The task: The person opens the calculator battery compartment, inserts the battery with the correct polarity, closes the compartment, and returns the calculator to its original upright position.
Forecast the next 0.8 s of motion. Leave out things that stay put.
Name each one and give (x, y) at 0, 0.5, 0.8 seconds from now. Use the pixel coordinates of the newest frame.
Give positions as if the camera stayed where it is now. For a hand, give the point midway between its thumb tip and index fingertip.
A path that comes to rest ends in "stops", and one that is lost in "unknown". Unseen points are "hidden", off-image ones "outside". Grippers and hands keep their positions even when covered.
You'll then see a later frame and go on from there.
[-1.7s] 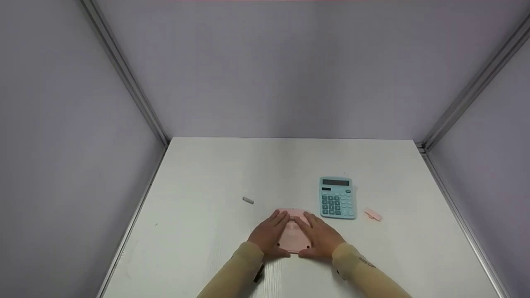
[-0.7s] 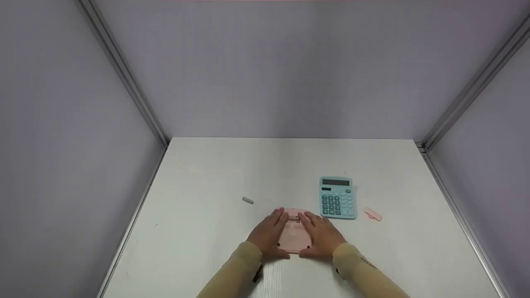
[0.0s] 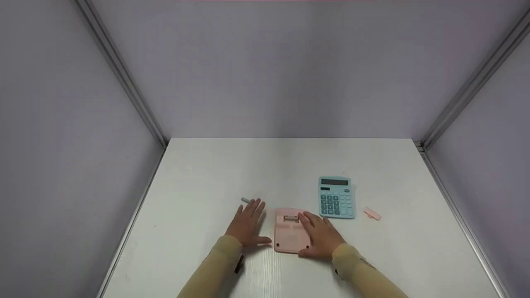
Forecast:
left hand: (266, 223) (251, 209) (248, 206)

